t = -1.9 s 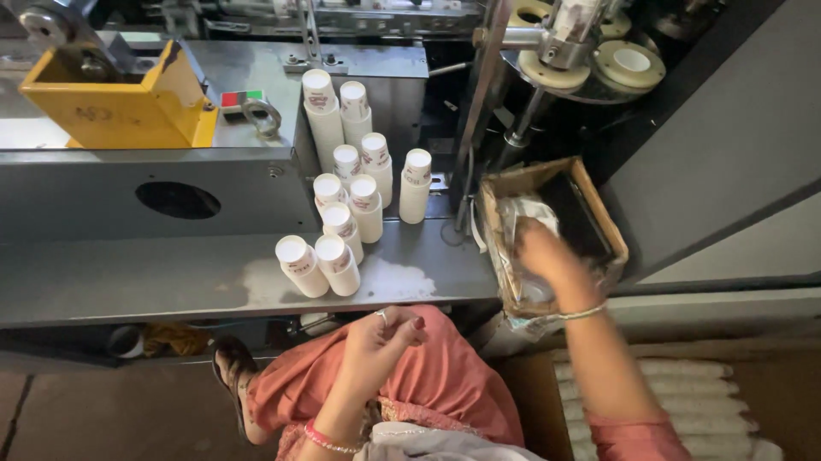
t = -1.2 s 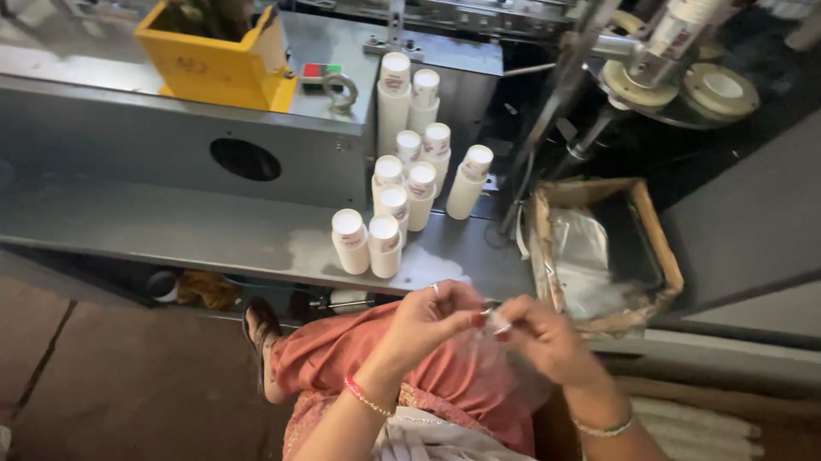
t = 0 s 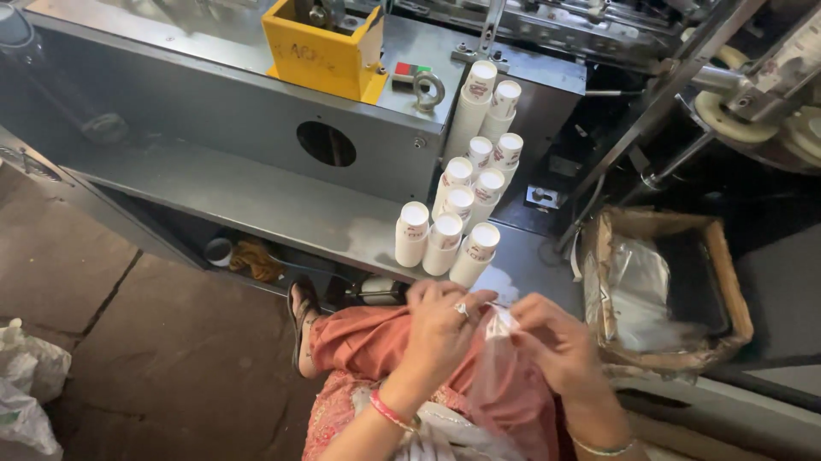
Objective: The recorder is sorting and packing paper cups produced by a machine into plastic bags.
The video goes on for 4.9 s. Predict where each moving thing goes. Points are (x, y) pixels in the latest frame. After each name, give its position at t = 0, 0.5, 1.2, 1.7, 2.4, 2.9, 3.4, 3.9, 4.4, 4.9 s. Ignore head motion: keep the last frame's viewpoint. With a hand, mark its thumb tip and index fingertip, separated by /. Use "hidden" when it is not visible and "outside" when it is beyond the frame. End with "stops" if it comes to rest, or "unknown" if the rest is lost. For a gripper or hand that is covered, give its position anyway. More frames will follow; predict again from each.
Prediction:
stack of white paper cups: (473, 256) (473, 256) (468, 285) (503, 372) hidden hidden hidden hidden hidden hidden
long stack of white paper cups: hidden hidden hidden hidden outside outside (705, 84) (468, 291) (528, 235) (509, 235)
clear plastic bag: (495, 352) (512, 360) (467, 288) (502, 356) hidden hidden hidden hidden hidden hidden
left hand: (485, 312)/(493, 296) (507, 355)/(496, 350) (441, 287)/(442, 287) (492, 290)/(498, 284) (509, 292)/(511, 290) unknown
right hand: (511, 338)/(511, 328) (497, 314)/(499, 315) (488, 276)/(481, 268) (514, 313)/(516, 309) (703, 353)/(703, 347) outside outside (524, 328)/(521, 296) (568, 236)/(567, 189) (486, 259)/(492, 223)

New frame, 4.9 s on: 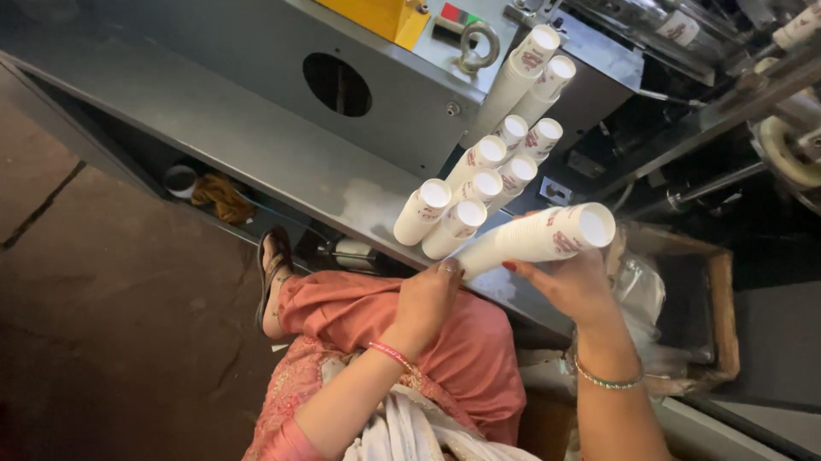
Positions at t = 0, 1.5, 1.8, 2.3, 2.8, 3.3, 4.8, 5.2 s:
long stack of white paper cups: (532, 239) (513, 275) (515, 271) (531, 268) stops
clear plastic bag: hidden hidden hidden hidden hidden (639, 299) (540, 412) (547, 400)
left hand: (459, 274)/(453, 269) (476, 295)/(462, 308) (495, 288)/(477, 301) (507, 282)/(493, 303) (484, 306)/(466, 323) (487, 328)/(470, 342) (524, 332)/(529, 327) (536, 375)/(525, 370)
right hand: (508, 266)/(524, 227) (482, 297)/(505, 279) (499, 298)/(520, 272) (538, 277)/(553, 247) (545, 215)/(563, 200) (621, 309)/(621, 303) (559, 357)/(557, 361) (525, 330)/(527, 329)

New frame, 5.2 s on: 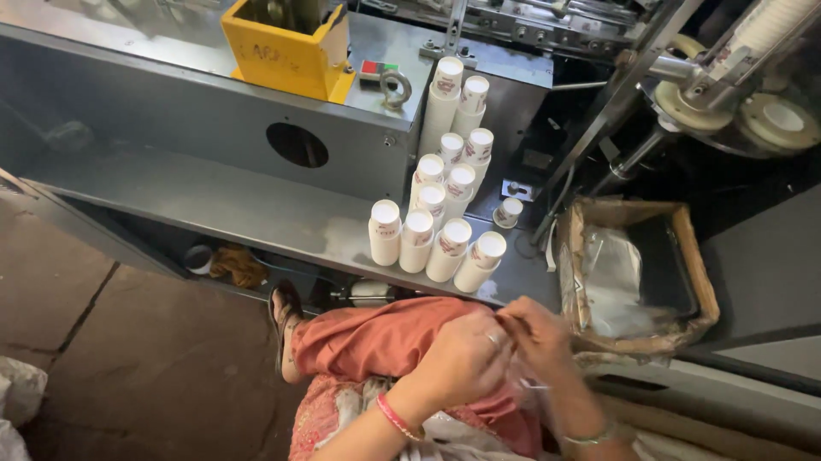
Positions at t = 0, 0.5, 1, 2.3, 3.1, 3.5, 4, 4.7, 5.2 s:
long stack of white paper cups: (480, 262) (480, 262) (474, 351) hidden hidden hidden hidden hidden hidden
stack of white paper cups: (448, 251) (448, 251) (448, 251) (448, 251) (448, 251) (448, 251) (448, 251) (463, 331) (483, 388)
clear plastic bag: (526, 378) (590, 225) (471, 358) hidden hidden hidden hidden hidden hidden
clear plastic bag: hidden hidden hidden (619, 267) (535, 355) (526, 364) (508, 352) (466, 351) (491, 372)
left hand: (506, 354)/(496, 353) (467, 256)/(472, 258) (468, 288)/(472, 280) (486, 331)/(483, 338) (490, 311)/(485, 324) (477, 314)/(482, 316) (481, 328)/(478, 326) (441, 298)/(442, 294) (506, 358)/(507, 321)
right hand: (498, 319)/(500, 319) (514, 243)/(508, 236) (495, 288)/(492, 285) (606, 278)/(603, 272) (546, 343)/(535, 338) (522, 313)/(517, 322) (483, 284)/(484, 287) (468, 278)/(466, 275) (530, 302)/(535, 296)

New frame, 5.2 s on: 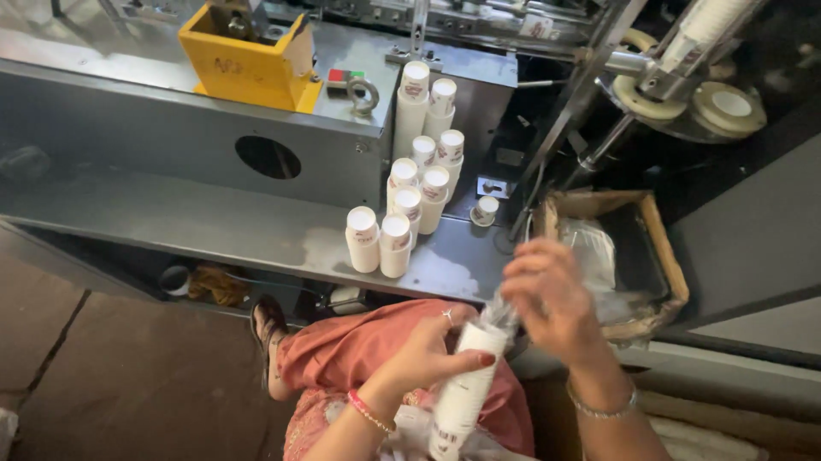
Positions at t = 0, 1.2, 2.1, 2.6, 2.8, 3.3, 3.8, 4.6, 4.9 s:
stack of white paper cups: (432, 199) (432, 199) (433, 217) (421, 261) (419, 259) (419, 259) (419, 259) (438, 356) (468, 371)
clear plastic bag: hidden (559, 275) (465, 377) (464, 381) (459, 380) (478, 347) (474, 337) (437, 370) (476, 357)
left hand: (486, 355)/(485, 318) (479, 303)/(480, 309) (442, 325)/(427, 335) (453, 335)/(445, 339) (444, 339)/(451, 332) (439, 316)/(443, 314) (454, 328)/(448, 325) (423, 294)/(425, 289) (476, 338)/(476, 317)
right hand: (503, 298)/(506, 292) (579, 281)/(578, 279) (441, 219)/(453, 204) (431, 258)/(440, 240) (449, 269)/(454, 251) (475, 312)/(471, 319) (452, 281)/(453, 282) (448, 294)/(444, 290) (493, 298)/(495, 292)

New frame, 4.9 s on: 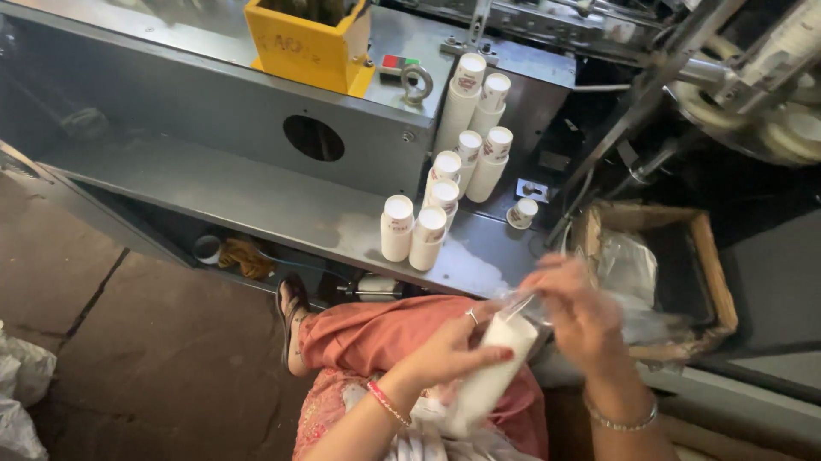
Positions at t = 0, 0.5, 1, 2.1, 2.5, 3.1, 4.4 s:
stack of white paper cups: (493, 369) (654, 422) hidden hidden hidden hidden hidden
stack of white paper cups: (489, 164) (489, 164) (489, 164) (486, 167) (475, 227) (478, 259) (478, 259)
stack of white paper cups: (427, 238) (427, 238) (427, 238) (427, 238) (436, 244) (455, 246) (455, 246)
stack of white paper cups: (396, 228) (396, 228) (396, 228) (396, 231) (404, 238) (420, 242) (420, 242)
clear plastic bag: (500, 356) (649, 415) hidden hidden hidden hidden hidden
clear plastic bag: hidden hidden (630, 268) (416, 321) (436, 334) (465, 361) (583, 242)
left hand: (501, 337)/(503, 315) (500, 337)/(498, 336) (492, 330)/(490, 333) (410, 256)/(400, 261) (421, 263)/(416, 265) (451, 332)/(454, 325) (463, 253)/(466, 251)
right hand: (526, 298)/(529, 292) (620, 382)/(626, 367) (619, 287)/(621, 282) (486, 189)/(501, 175) (473, 257)/(474, 224) (497, 304)/(495, 281) (509, 238)/(506, 228)

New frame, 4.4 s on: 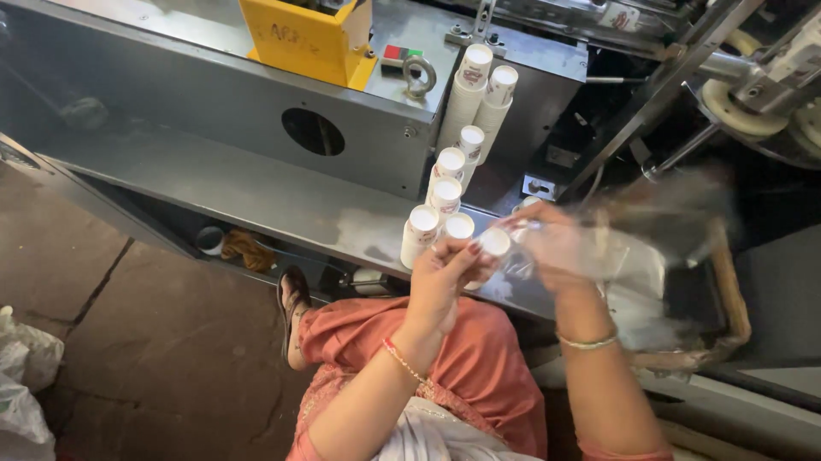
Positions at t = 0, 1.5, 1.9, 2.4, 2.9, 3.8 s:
clear plastic bag: (597, 243) (684, 450) hidden hidden hidden hidden
clear plastic bag: hidden hidden (645, 271) (583, 319) (545, 377) (520, 328)
left hand: (470, 252)/(473, 249) (504, 323)/(505, 328) (495, 323)/(495, 328) (527, 310)/(523, 297) (515, 323)/(523, 311) (462, 268)/(469, 265)
right hand: (519, 237)/(515, 226) (663, 362)/(663, 354) (628, 281)/(627, 269) (623, 340)/(620, 333) (526, 329)/(522, 317) (505, 234)/(506, 240)

